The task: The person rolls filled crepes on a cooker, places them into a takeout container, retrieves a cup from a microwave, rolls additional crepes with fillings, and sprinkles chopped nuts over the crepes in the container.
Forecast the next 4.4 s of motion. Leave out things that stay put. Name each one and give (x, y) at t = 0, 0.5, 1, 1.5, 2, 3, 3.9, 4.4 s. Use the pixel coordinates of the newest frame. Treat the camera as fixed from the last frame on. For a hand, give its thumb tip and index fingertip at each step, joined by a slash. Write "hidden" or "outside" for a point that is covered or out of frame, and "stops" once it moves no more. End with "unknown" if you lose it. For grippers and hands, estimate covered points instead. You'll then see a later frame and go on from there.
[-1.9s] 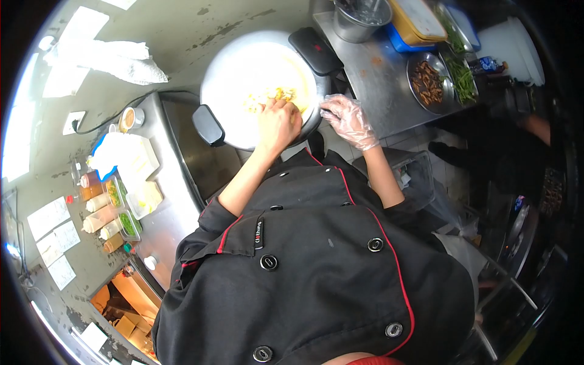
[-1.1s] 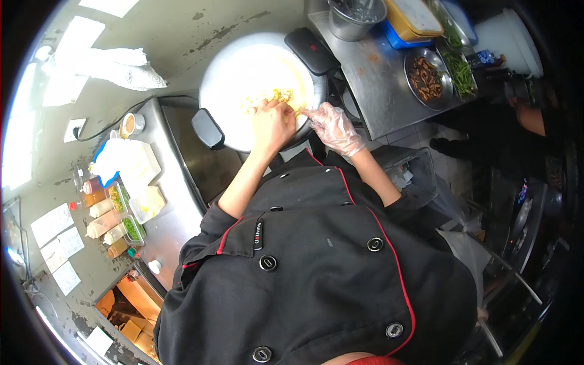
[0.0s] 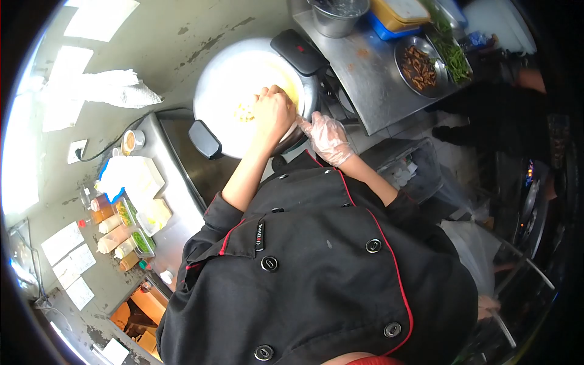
left hand: (290, 106)/(287, 104) (283, 104)/(280, 103) (284, 107)/(282, 104) (290, 100)/(287, 96) (284, 98)/(282, 96) (283, 96)/(280, 94) (290, 111)/(282, 103) (278, 105)/(275, 105)
right hand: (301, 126)/(316, 125) (313, 121)/(303, 105) (296, 111)/(293, 108) (296, 116)/(294, 109) (308, 110)/(296, 92) (308, 111)/(298, 104) (298, 110)/(310, 109) (307, 114)/(297, 106)

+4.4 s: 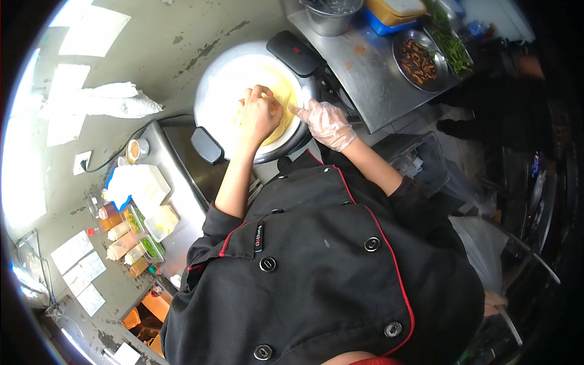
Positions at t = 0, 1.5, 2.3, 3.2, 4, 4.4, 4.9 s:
filled yellow crepe: (261, 100) (257, 107) (259, 111) (248, 121) (243, 112) (249, 104) (255, 104)
left hand: (277, 109)/(274, 108) (271, 131)/(266, 129) (261, 124)/(260, 120) (241, 144)/(239, 135) (225, 118)/(222, 113) (235, 113)/(226, 101) (264, 113)/(250, 93)
right hand: (306, 116)/(295, 108) (296, 139)/(277, 125) (276, 121)/(276, 103) (269, 119)/(266, 114) (260, 94)/(262, 88) (254, 88)/(260, 82) (280, 97)/(276, 82)

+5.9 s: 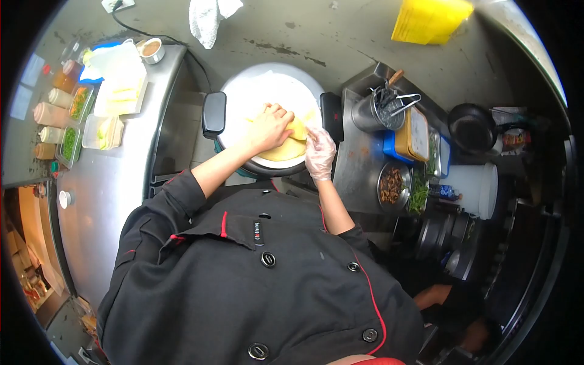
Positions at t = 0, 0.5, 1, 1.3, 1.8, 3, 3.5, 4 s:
filled yellow crepe: (287, 122) (284, 119) (284, 119) (283, 120) (272, 119) stops
left hand: (291, 132)/(289, 119) (295, 122)/(290, 117) (296, 126)/(298, 122) (294, 126)/(297, 121) (239, 124)/(242, 120) (253, 129)/(260, 124) (244, 135)/(257, 129) (240, 138)/(251, 132)
right hand: (309, 138)/(308, 128) (300, 134)/(303, 126) (285, 151)/(286, 139) (289, 148)/(303, 127) (272, 156)/(282, 129) (267, 153)/(281, 127) (254, 152)/(272, 130) (251, 141)/(264, 124)

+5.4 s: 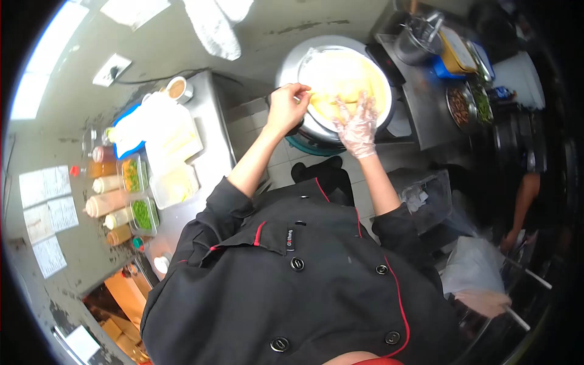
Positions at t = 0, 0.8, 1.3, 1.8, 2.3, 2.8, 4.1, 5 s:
filled yellow crepe: (341, 89) (348, 86) (353, 85) (353, 86) (351, 84) (341, 78) (341, 74) (344, 71)
left hand: (306, 95)/(305, 89) (328, 84)/(328, 82) (334, 97)/(331, 90) (338, 110)/(336, 94) (338, 103)/(334, 93) (336, 78)/(332, 72) (332, 69)/(333, 58) (338, 88)/(335, 66)
right hand: (332, 118)/(336, 97) (333, 118)/(335, 96) (364, 105)/(367, 88) (371, 109)/(370, 95) (361, 102)/(363, 86) (362, 75)/(360, 74) (358, 66)/(363, 64) (356, 82)/(355, 64)

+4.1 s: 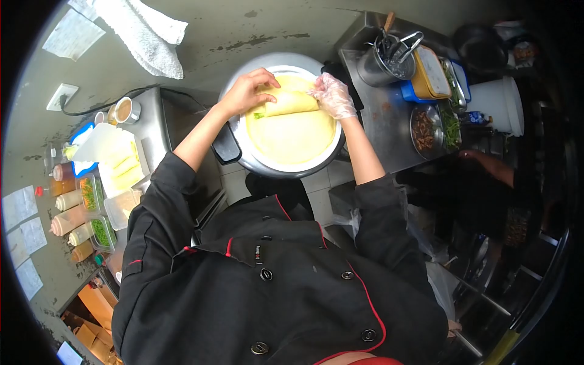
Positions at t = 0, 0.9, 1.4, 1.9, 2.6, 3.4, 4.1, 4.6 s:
filled yellow crepe: (287, 102) (290, 99) (287, 88) (286, 81) (271, 58) (143, 179) (121, 165) (123, 169)
left hand: (275, 99)/(277, 86) (281, 120)/(280, 94) (278, 96)/(269, 84) (274, 81)/(275, 72) (265, 67)/(263, 58) (131, 198)/(136, 183) (110, 175)/(114, 166) (112, 182)/(114, 171)
right hand: (309, 92)/(315, 89) (303, 111)/(303, 91) (302, 89)/(300, 79) (303, 86)/(299, 70) (286, 63)/(280, 54) (138, 184)/(135, 174) (131, 161)/(122, 166) (132, 166)/(122, 170)

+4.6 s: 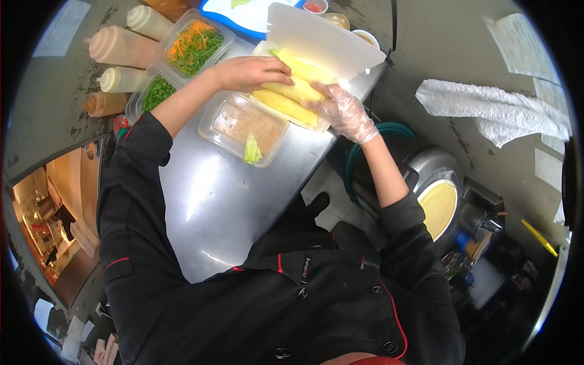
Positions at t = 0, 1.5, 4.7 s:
filled yellow crepe: (296, 90) (326, 190) (326, 190)
cup with brown contents: (365, 40) hidden (464, 216)

